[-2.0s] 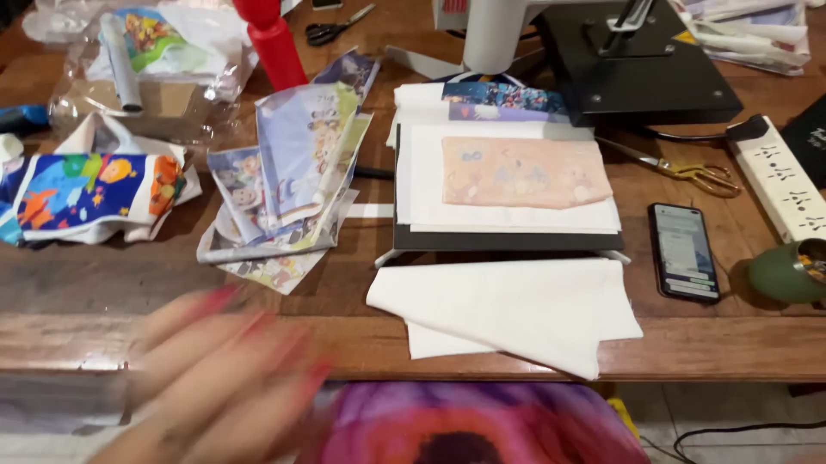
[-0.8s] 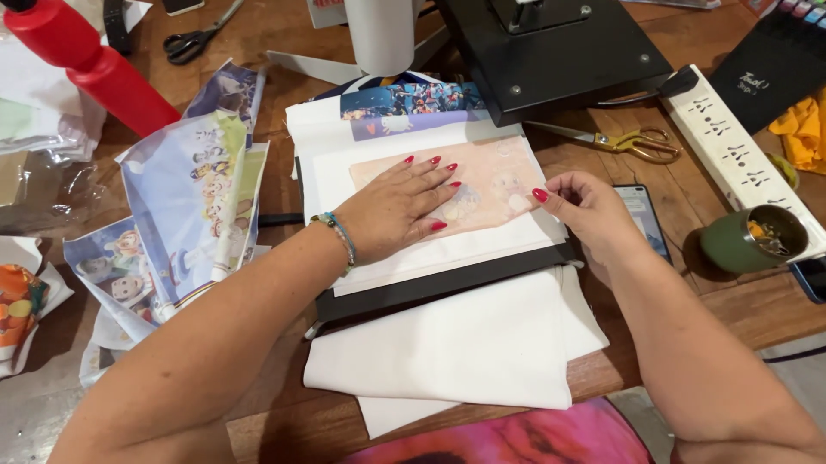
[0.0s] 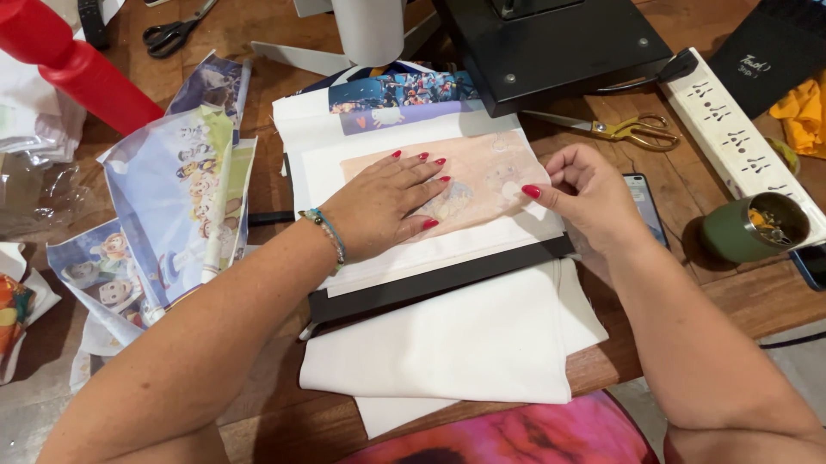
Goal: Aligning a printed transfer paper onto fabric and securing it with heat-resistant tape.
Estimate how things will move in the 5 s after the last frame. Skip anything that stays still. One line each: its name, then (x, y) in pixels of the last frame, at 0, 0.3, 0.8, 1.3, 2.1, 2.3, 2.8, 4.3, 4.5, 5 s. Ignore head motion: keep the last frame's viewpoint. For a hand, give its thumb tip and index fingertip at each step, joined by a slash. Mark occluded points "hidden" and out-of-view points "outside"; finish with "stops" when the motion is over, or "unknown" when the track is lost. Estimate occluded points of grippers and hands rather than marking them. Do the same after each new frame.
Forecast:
left hand: (437, 220)/(447, 182) (438, 220)/(447, 182) (483, 227)/(490, 192) (497, 212)/(513, 192) (494, 213)/(496, 213) (482, 218)/(483, 220) (403, 241)/(406, 241) (376, 271)/(392, 250) (413, 243)/(421, 234) (421, 241)/(460, 236)
right hand: (525, 190)/(547, 168) (529, 180)/(555, 149) (520, 192)/(532, 173) (533, 187)/(528, 176) (542, 199)/(526, 200) (544, 206)/(527, 208) (537, 212)/(523, 212) (557, 230)/(529, 219) (556, 233)/(528, 219) (549, 231)/(526, 221)

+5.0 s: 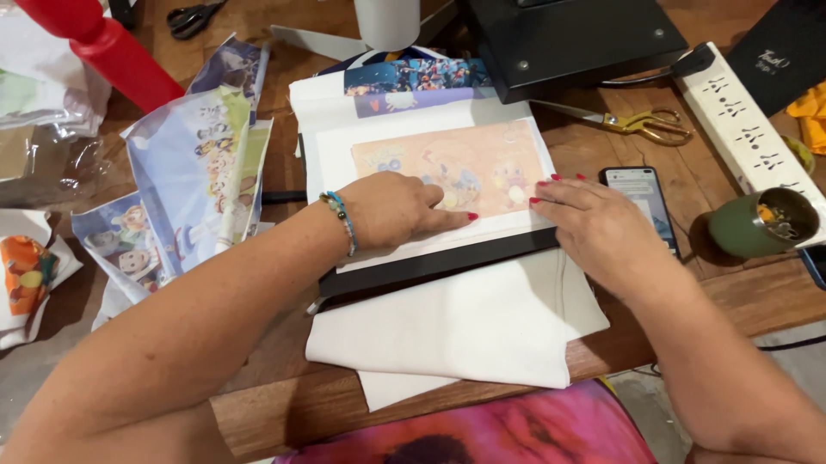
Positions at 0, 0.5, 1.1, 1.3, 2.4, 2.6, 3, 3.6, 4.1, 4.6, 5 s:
left hand: (427, 222)/(465, 219) (430, 223)/(468, 219) (474, 203)/(464, 152) (484, 205)/(485, 170) (484, 206)/(502, 170) (483, 206)/(501, 169) (484, 207)/(503, 171) (484, 204)/(509, 166) (484, 203)/(509, 165) (483, 205)/(500, 166) (481, 180)/(493, 146)
right hand: (554, 217)/(532, 206) (510, 225)/(500, 215) (513, 224)/(503, 217) (513, 224)/(503, 216) (526, 127)/(530, 123) (520, 127)/(525, 122) (519, 120)/(537, 105) (511, 119)/(537, 106) (513, 126)/(537, 98) (509, 159)/(493, 131) (503, 174)/(496, 132)

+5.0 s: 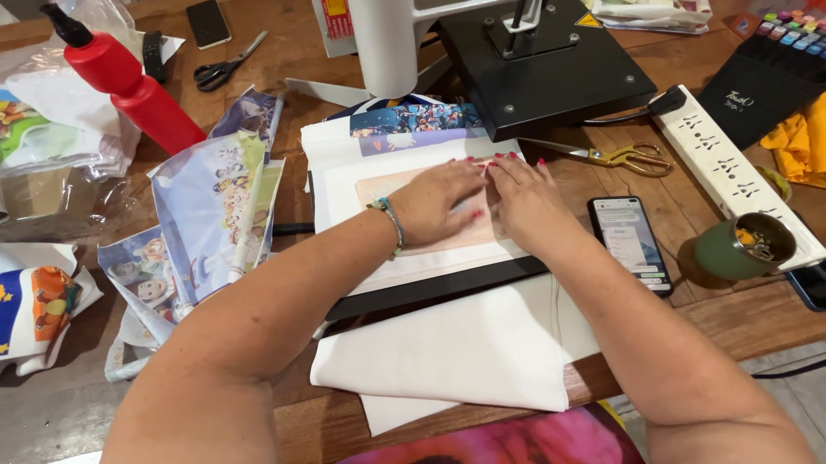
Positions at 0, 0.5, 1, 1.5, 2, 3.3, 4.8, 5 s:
left hand: (477, 210)/(488, 179) (477, 170)/(461, 157) (460, 170)/(456, 167) (390, 182)/(388, 180) (365, 172)/(367, 172) (439, 250)/(452, 194) (378, 261)/(391, 195) (379, 263)/(391, 196)

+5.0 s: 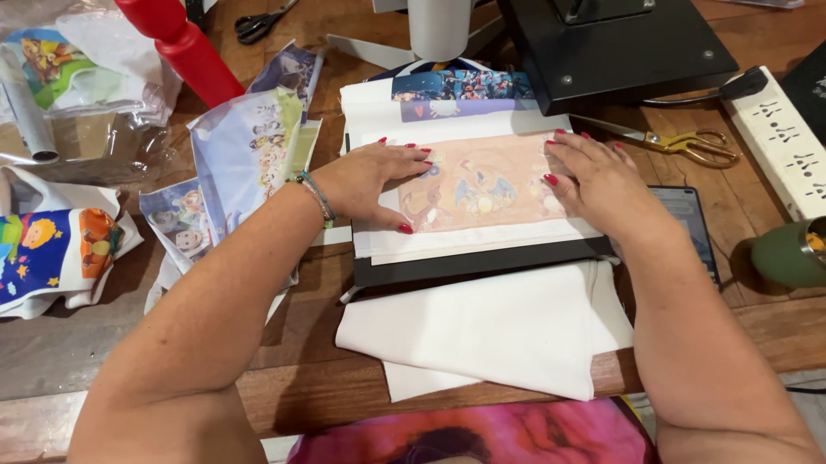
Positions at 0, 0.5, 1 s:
peach Pokémon transfer paper: (480, 183) (488, 185) (499, 185)
left hand: (413, 233)/(430, 165) (413, 231)/(433, 164) (443, 248)/(460, 183)
right hand: (552, 178)/(550, 148) (479, 205)/(464, 180) (511, 359)/(523, 357)

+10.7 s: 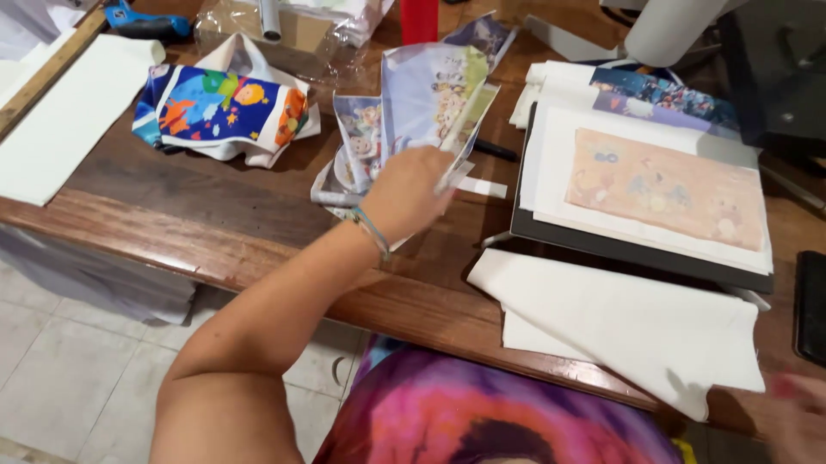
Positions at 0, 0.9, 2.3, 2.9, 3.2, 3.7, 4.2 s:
light blue and green Paw Patrol transfer sheet: (430, 110) (442, 86) (567, 303) (590, 314) (597, 321) (611, 327) (597, 323)
left hand: (450, 188)/(447, 172) (439, 102)/(438, 73) (512, 330)/(505, 336) (477, 337)/(467, 342) (447, 327)/(445, 342) (437, 174)/(427, 146) (426, 166)/(424, 138)
right hand: (784, 400)/(782, 374) (761, 374)/(761, 379) (649, 348)/(651, 331) (660, 360)/(672, 324) (684, 361)/(692, 327) (679, 371)/(688, 332) (722, 344)/(754, 290)

